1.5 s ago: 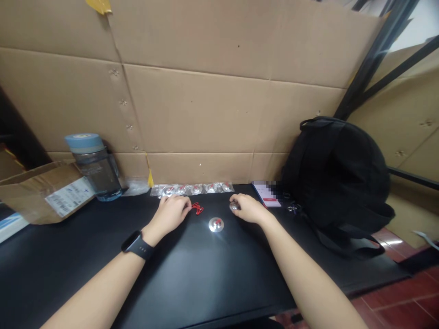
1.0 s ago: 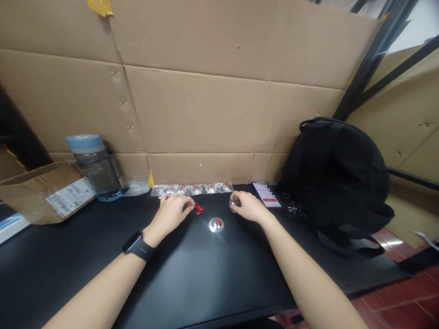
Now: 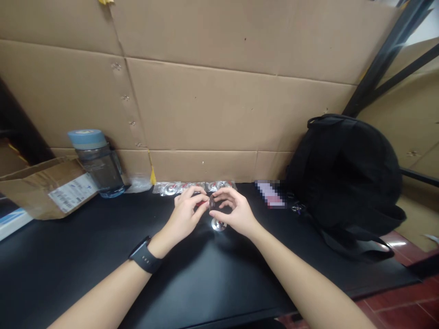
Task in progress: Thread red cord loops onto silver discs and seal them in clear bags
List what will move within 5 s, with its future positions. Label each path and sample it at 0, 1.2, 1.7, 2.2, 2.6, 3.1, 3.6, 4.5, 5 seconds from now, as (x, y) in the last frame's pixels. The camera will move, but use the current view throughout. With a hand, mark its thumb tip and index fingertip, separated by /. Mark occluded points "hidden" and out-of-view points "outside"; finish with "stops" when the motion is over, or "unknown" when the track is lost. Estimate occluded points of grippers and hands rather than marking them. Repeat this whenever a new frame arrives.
silver disc: (212, 203) (213, 205) (213, 208) (207, 215) (205, 212) (203, 205) (211, 206) (216, 202) (218, 200)
silver disc: (219, 224) (219, 224) (219, 224) (219, 224) (217, 223) (214, 204) (211, 206) (217, 201) (219, 200)
red cord loop: (207, 203) (211, 207) (212, 206) (211, 213) (204, 213) (201, 209) (205, 208) (210, 206) (213, 204)
left hand: (208, 202)/(210, 205) (210, 206)/(210, 207) (209, 202)/(208, 204) (210, 216)/(213, 214) (205, 209)/(207, 211) (204, 201)/(205, 205) (208, 203)/(209, 205) (187, 192)/(188, 191) (135, 190)/(135, 179)
right hand: (211, 214)/(215, 196) (215, 203)/(213, 207) (215, 208)/(215, 211) (215, 211)/(216, 214) (221, 221)/(221, 221) (218, 203)/(219, 206) (214, 203)/(216, 206) (215, 211)/(215, 193) (217, 208)/(217, 192)

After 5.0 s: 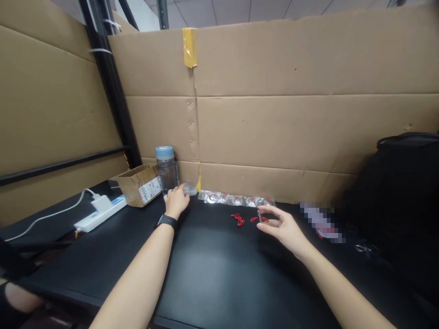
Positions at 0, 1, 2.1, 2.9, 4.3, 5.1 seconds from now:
silver disc: (260, 217) (267, 212) (277, 209) (293, 250) (270, 242) (265, 233)
silver disc: (261, 217) (268, 212) (279, 209) (294, 251) hidden hidden
clear plastic bag: (189, 189) (201, 190) (268, 255) (268, 240) (265, 240) (264, 241)
red cord loop: (254, 219) (261, 215) (271, 211) (297, 247) (273, 239) (268, 237)
left hand: (186, 194)/(186, 185) (202, 187)/(201, 188) (262, 265)/(272, 275) (275, 282)/(284, 264) (272, 278)/(282, 264) (269, 276)/(276, 266)
right hand: (259, 225)/(258, 208) (266, 219)/(265, 204) (275, 217)/(274, 202) (299, 262)/(286, 242) (276, 247)/(263, 227) (266, 237)/(259, 221)

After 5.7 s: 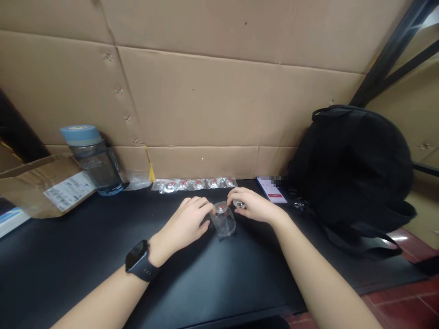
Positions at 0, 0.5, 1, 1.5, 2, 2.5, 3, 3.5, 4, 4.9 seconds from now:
clear plastic bag: (223, 221) (218, 207) (220, 213) (217, 207) (217, 205) (207, 194) (185, 182) (185, 184) (186, 184) hidden
left hand: (208, 221)/(214, 218) (210, 211)/(207, 215) (210, 212)/(214, 214) (210, 213)/(217, 203) (207, 205)/(210, 197) (201, 198)/(194, 187) (172, 192)/(176, 189) (182, 199)/(184, 184) (187, 195)/(185, 181) (190, 203)/(196, 201)
right hand: (234, 212)/(228, 208) (229, 210)/(231, 210) (227, 217)/(219, 218) (228, 209)/(221, 207) (225, 207)/(221, 198) (214, 197)/(216, 186) (193, 180)/(196, 175) (197, 183)/(193, 182) (194, 187)/(190, 183) (239, 207)/(235, 198)

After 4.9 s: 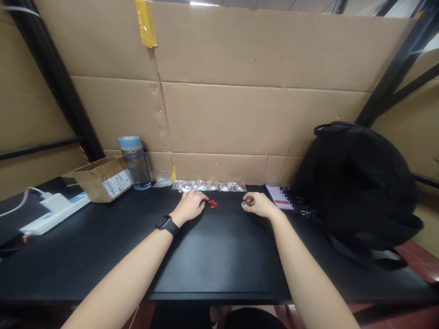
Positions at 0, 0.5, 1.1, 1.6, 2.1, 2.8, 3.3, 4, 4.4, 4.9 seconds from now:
silver disc: (247, 204) (243, 200) (224, 194) (219, 194) (218, 195) (220, 196) (217, 205) (227, 218) stops
silver disc: hidden (246, 208) hidden hidden hidden hidden hidden (246, 205) (247, 205) (239, 198)
red cord loop: (209, 201) (204, 202) (215, 195) (217, 196) (218, 196) (219, 198) (221, 203) (228, 217) stops
left hand: (204, 202)/(209, 202) (201, 201)/(201, 203) (213, 195)/(213, 197) (215, 196)/(219, 197) (215, 196)/(217, 196) (215, 197)/(216, 199) (217, 212)/(223, 200) (211, 203)/(210, 204) (211, 202)/(209, 203) (214, 202)/(215, 200)
right hand: (246, 210)/(243, 202) (243, 204)/(241, 198) (223, 201)/(225, 190) (218, 202)/(221, 191) (218, 202)/(222, 193) (220, 198)/(220, 200) (226, 200)/(225, 202) (245, 209)/(242, 200) (248, 210)/(245, 203) (240, 203)/(239, 196)

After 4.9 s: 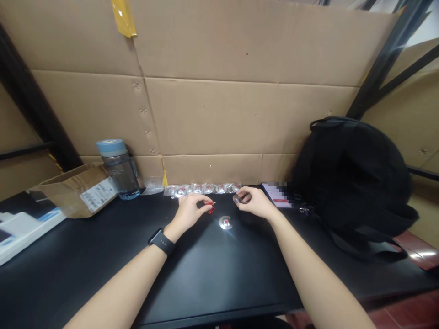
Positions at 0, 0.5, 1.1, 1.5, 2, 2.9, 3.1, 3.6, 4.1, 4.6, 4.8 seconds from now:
silver disc: (237, 199) (217, 200) (217, 201) (216, 200) (215, 200) (215, 201) (217, 199) stops
red cord loop: (210, 204) (213, 201) (213, 202) (213, 201) (213, 201) (214, 200) (216, 199) (219, 200) stops
right hand: (238, 205)/(237, 198) (219, 209)/(219, 195) (219, 209)/(219, 195) (218, 210)/(218, 195) (216, 211)/(217, 197) (216, 209)/(217, 197) (218, 203)/(217, 196) (222, 202)/(223, 203) (222, 208)/(222, 194) stops

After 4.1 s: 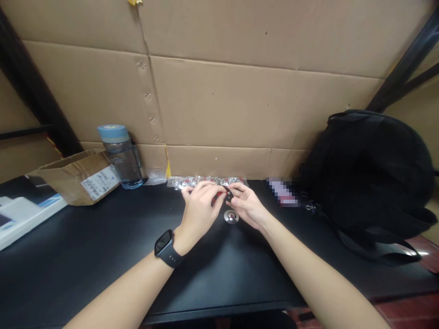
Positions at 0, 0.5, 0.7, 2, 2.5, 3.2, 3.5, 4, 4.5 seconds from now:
left hand: (222, 194)/(225, 194) (223, 197)/(226, 197) (224, 196)/(225, 196) (226, 195)/(226, 195) (224, 197)/(228, 195) (225, 196)/(227, 196) (226, 195)/(223, 191) (223, 198)/(214, 186) (229, 197)/(224, 187)
right hand: (230, 202)/(230, 188) (231, 202)/(231, 188) (230, 203)/(231, 188) (230, 204)/(232, 189) (230, 203)/(232, 189) (229, 205)/(231, 190) (228, 207)/(230, 189) (224, 214)/(228, 190) (226, 213)/(228, 196)

